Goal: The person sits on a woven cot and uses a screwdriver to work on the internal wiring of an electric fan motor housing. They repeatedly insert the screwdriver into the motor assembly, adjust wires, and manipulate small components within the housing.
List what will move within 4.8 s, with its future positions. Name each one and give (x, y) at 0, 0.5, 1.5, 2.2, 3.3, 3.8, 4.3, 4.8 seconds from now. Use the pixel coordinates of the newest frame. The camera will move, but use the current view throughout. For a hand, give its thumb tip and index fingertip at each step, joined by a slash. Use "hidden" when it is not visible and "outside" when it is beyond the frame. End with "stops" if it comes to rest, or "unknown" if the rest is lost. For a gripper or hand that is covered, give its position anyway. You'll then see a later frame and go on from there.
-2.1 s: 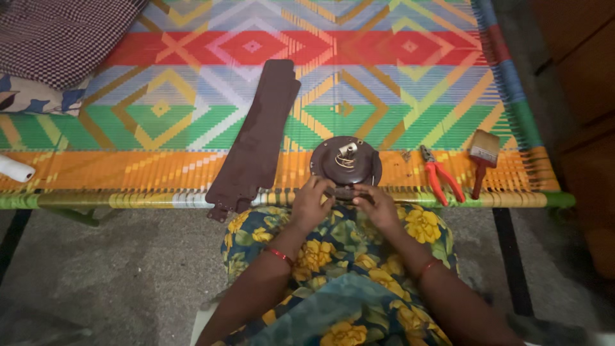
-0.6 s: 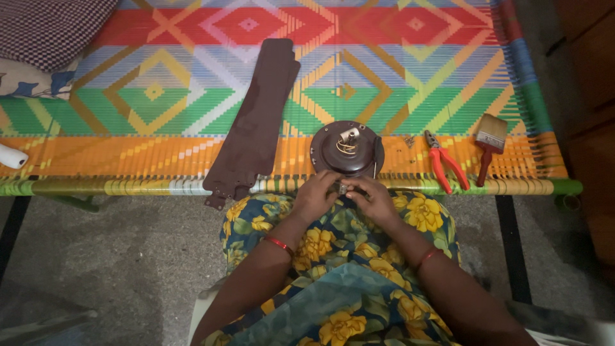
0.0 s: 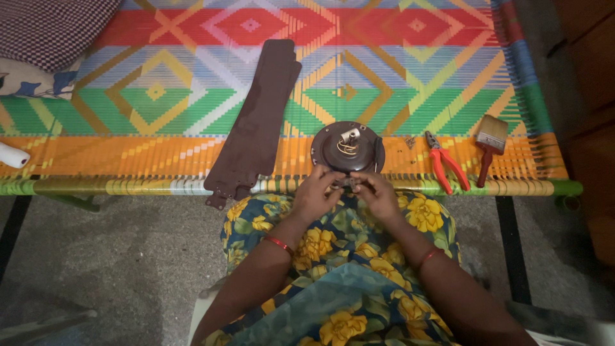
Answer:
small grey wire connector block: (346, 183) (348, 183) (348, 183) (349, 182) (345, 185) (369, 179) (381, 168) (379, 167)
left hand: (341, 193)/(340, 177) (340, 192)/(340, 177) (341, 193)/(340, 177) (340, 196)/(344, 180) (340, 195)/(341, 173) (336, 168)/(339, 157) (347, 167)/(350, 157) (344, 167)/(351, 155)
right hand: (356, 188)/(352, 175) (352, 191)/(351, 175) (353, 190)/(351, 175) (355, 187)/(353, 177) (352, 195)/(352, 180) (367, 187)/(373, 172) (375, 171)/(383, 160) (368, 170)/(379, 161)

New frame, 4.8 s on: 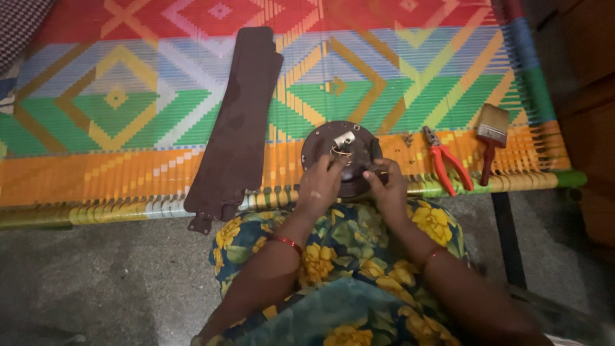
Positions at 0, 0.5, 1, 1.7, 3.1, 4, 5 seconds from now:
small grey wire connector block: (377, 169) (376, 168) (365, 173) hidden hidden hidden hidden
left hand: (340, 173)/(347, 160) (334, 165)/(339, 163) (343, 169)/(343, 164) (341, 168)/(343, 164) (334, 168)/(341, 167) stops
right hand: (366, 173)/(377, 162) (367, 175)/(379, 165) (358, 180)/(366, 169) (362, 183)/(367, 170) (349, 175)/(351, 173) (351, 178)/(347, 182) (371, 155)/(369, 145)

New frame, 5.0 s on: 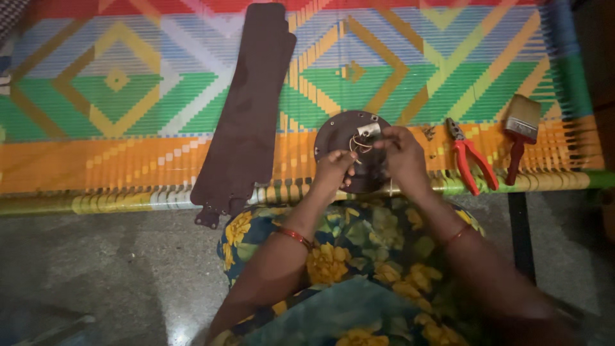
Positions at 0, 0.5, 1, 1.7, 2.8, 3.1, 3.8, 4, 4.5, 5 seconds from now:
white fan capacitor with wires: (368, 132) (356, 123) (334, 133) (359, 130) (365, 133) stops
right hand: (389, 144)/(387, 133) (370, 125)/(364, 117) (363, 129)/(339, 130) (386, 170)/(389, 159) (369, 175)/(365, 176) (362, 181)/(363, 175) (365, 173)/(366, 174) (367, 175)/(366, 176) (367, 180)/(369, 175) (369, 172)/(367, 173)

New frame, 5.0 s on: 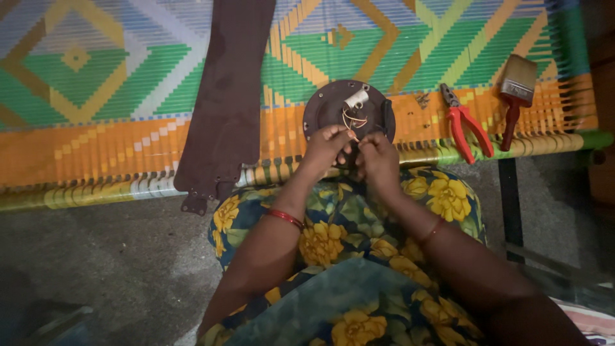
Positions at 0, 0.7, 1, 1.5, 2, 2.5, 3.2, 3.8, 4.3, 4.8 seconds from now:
small grey wire connector block: hidden hidden hidden (383, 139) (383, 125) (387, 128) (382, 126) (381, 131) (391, 123) (381, 125)
right hand: (363, 143)/(360, 144) (382, 147)/(383, 133) (370, 155)/(380, 136) (371, 145)/(376, 141) (392, 133)/(378, 125) (398, 124)/(387, 113) (392, 128)/(385, 114) (382, 136)/(380, 124) (392, 132)/(400, 115) (384, 131)/(384, 116)

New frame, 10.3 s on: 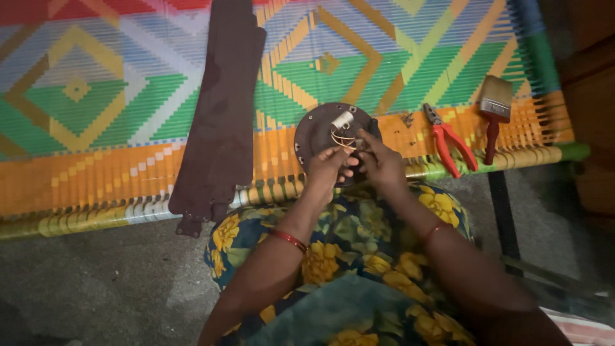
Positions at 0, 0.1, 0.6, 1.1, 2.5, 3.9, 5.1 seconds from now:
left hand: (348, 149)/(351, 151) (348, 150)/(350, 151) (347, 149)/(347, 152) (346, 152)/(344, 141) (347, 148)/(346, 141) (352, 152)/(351, 135) (353, 152)/(352, 135)
right hand: (363, 154)/(362, 131) (363, 152)/(362, 130) (363, 151)/(361, 131) (359, 149)/(359, 127) (358, 150)/(355, 131) (370, 148)/(364, 129) (398, 133)/(395, 130)

